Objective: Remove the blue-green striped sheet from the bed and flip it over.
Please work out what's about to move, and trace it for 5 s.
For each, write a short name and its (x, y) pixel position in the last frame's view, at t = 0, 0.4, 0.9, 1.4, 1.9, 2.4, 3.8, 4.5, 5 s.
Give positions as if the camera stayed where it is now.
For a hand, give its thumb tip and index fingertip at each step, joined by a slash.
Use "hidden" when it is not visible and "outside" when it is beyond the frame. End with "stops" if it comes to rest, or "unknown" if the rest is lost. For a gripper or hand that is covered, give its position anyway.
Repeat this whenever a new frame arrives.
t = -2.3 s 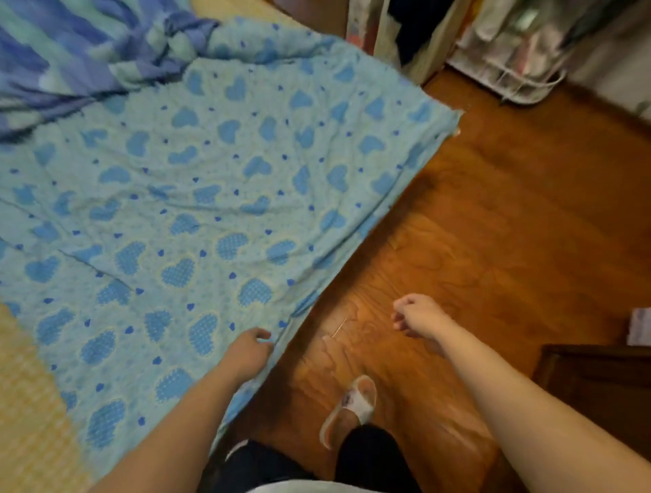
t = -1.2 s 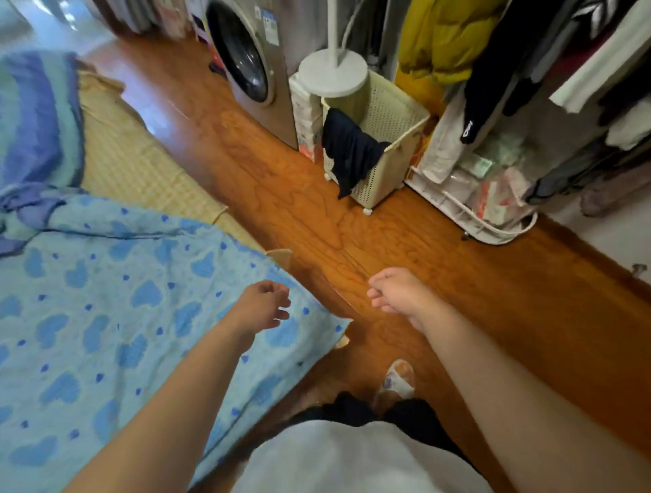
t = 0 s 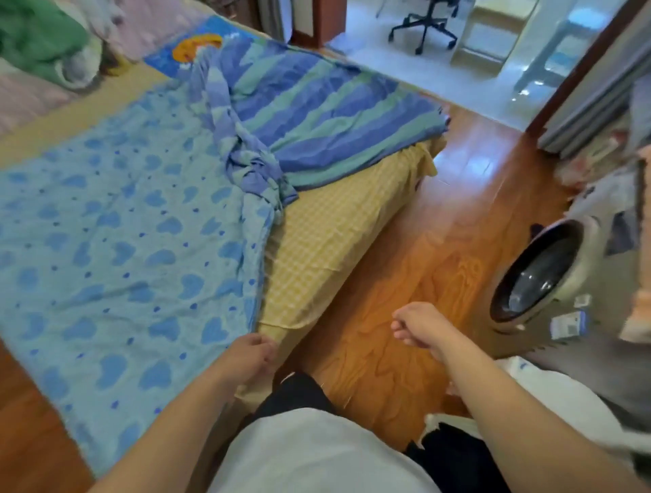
blue-green striped sheet: (305, 117) (305, 117) (305, 117) (285, 143) (282, 135) (281, 128) (320, 121) (328, 118) (335, 106)
light blue heart-patterned sheet: (127, 254) (127, 254) (127, 254) (127, 254) (148, 222) (145, 232) (185, 199) (195, 182) (201, 181)
left hand: (271, 351)/(275, 353) (278, 271)/(280, 277) (298, 195)/(301, 196) (262, 223)/(249, 209) (255, 178)/(254, 174) (247, 186)/(242, 175) (286, 169)/(285, 156) (292, 152)/(287, 146) (294, 160)/(278, 152)
right hand: (399, 312)/(393, 317) (362, 215)/(360, 223) (353, 178)/(355, 184) (257, 172)/(266, 176) (272, 157)/(270, 158) (262, 175)/(261, 173) (318, 144)/(333, 130) (359, 120)/(355, 118) (346, 132)/(341, 114)

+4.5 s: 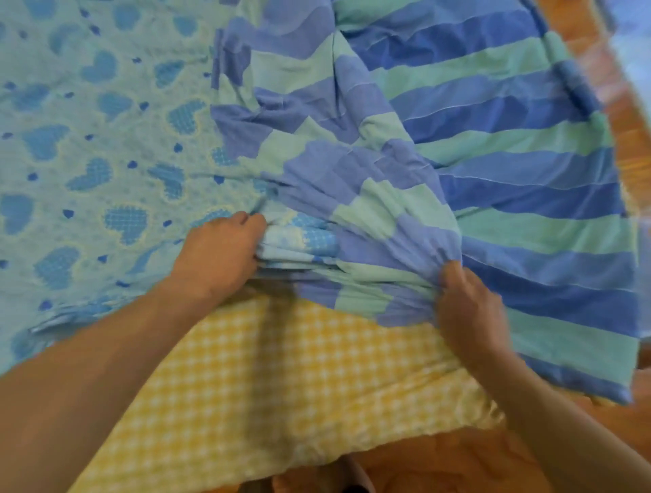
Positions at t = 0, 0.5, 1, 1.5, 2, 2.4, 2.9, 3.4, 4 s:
blue-green striped sheet: (448, 173) (483, 159) (434, 79) (409, 146) (409, 146) (409, 146) (409, 146) (409, 146) (404, 66)
light blue heart-patterned sheet: (122, 152) (159, 146) (94, 100) (173, 188) stops
yellow checked bed sheet: (305, 386) (305, 386) (305, 386) (305, 386) (305, 386) (305, 386) (448, 368) (268, 349) (268, 349)
left hand: (245, 260)/(249, 239) (256, 264)/(238, 225) (125, 135)/(105, 115) (248, 413)/(238, 378) (278, 486)/(291, 422) (423, 460)/(425, 430) (583, 408)/(576, 372) (578, 385)/(584, 378) (168, 198)/(142, 167)
right hand: (454, 294)/(448, 284) (412, 279)/(441, 232) (469, 57)/(464, 51) (334, 354)/(328, 326) (573, 454)/(585, 437) (643, 379)/(649, 377) outside (648, 271)/(641, 248) (290, 117)/(306, 54)

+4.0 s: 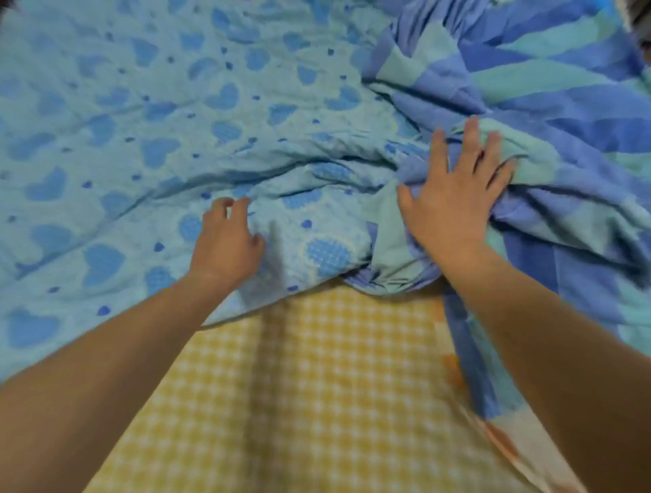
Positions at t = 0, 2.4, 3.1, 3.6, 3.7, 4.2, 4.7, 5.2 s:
blue-green striped sheet: (519, 152) (546, 210) (539, 203) (566, 63) (514, 85) (495, 99) (499, 125) (506, 111)
light blue heart-patterned sheet: (183, 147) (281, 228) (281, 185) (221, 150) (216, 148) (235, 169) (236, 161) (241, 181)
left hand: (255, 237)/(241, 202) (520, 353)/(554, 326) (554, 304)/(580, 281) (389, 140)/(423, 92) (351, 173)/(371, 141) (408, 216)/(434, 168) (363, 148)/(371, 150) (375, 283)/(368, 280)
right hand: (401, 189)/(438, 134) (602, 336)/(618, 351) (542, 307)/(544, 311) outside outside (501, 173)/(546, 181) (621, 237)/(611, 219) (607, 194)/(619, 183)

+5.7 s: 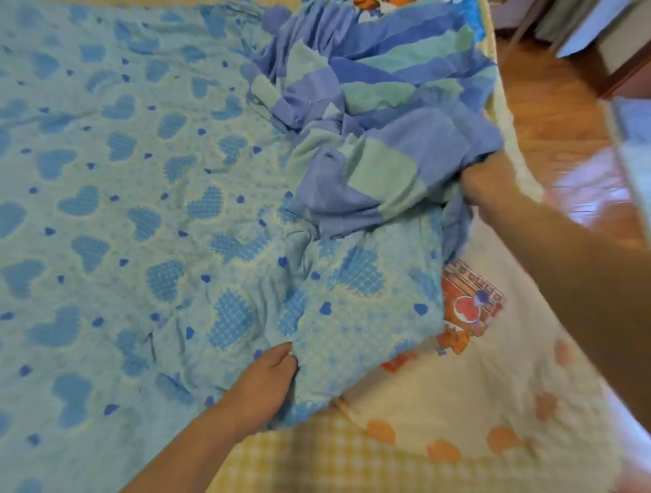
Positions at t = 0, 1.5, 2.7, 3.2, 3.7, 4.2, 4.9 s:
blue-green striped sheet: (381, 117) (429, 162) (429, 162) (429, 162) (439, 87) (437, 79) (432, 93)
light blue heart-patterned sheet: (173, 234) (350, 345) (521, 275) (521, 275) (521, 275) (521, 275) (414, 165)
left hand: (297, 357)/(313, 361) outside (511, 384)/(491, 385) (572, 252)/(564, 257) (636, 98)/(626, 93) (546, 172)/(515, 162) (517, 163)/(503, 172)
right hand: (463, 177)/(454, 184) (570, 377)/(606, 359) (575, 232)/(568, 231) (580, 194)/(569, 196) (587, 87)/(574, 113) (529, 119)/(522, 86) (540, 79)/(531, 75)

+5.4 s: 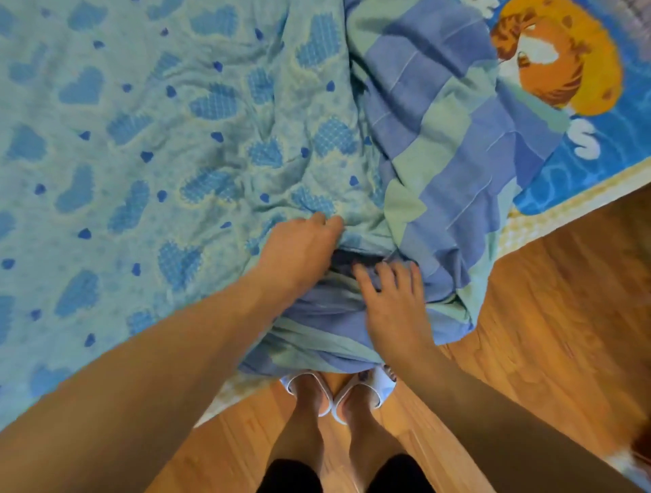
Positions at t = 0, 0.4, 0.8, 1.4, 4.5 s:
blue-green striped sheet: (437, 183) (360, 218) (376, 210) (360, 224) (251, 23)
light blue heart-patterned sheet: (168, 163) (87, 128) (63, 123) (76, 90) hidden
left hand: (322, 244)/(329, 230) (45, 183)/outside (241, 177)/(270, 157) (89, 159)/(34, 75) unknown
right hand: (377, 302)/(368, 272) (430, 259)/(427, 243) (334, 214)/(382, 168) (411, 211)/(428, 195) unknown

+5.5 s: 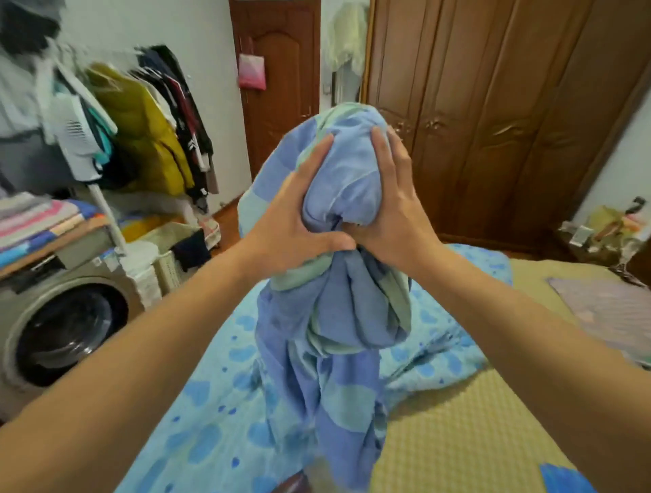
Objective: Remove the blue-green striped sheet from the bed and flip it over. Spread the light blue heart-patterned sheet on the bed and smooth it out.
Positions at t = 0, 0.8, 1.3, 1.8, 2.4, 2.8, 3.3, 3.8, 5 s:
blue-green striped sheet: (331, 274) (299, 308) stops
light blue heart-patterned sheet: (244, 376) (244, 376) (349, 342) (481, 447) outside outside outside outside outside
left hand: (357, 236)/(329, 146) (298, 416)/(275, 390) (361, 444)/(358, 443) outside outside outside outside outside outside
right hand: (331, 215)/(380, 137) (377, 384)/(380, 358) (400, 430)/(414, 437) outside outside outside outside outside outside

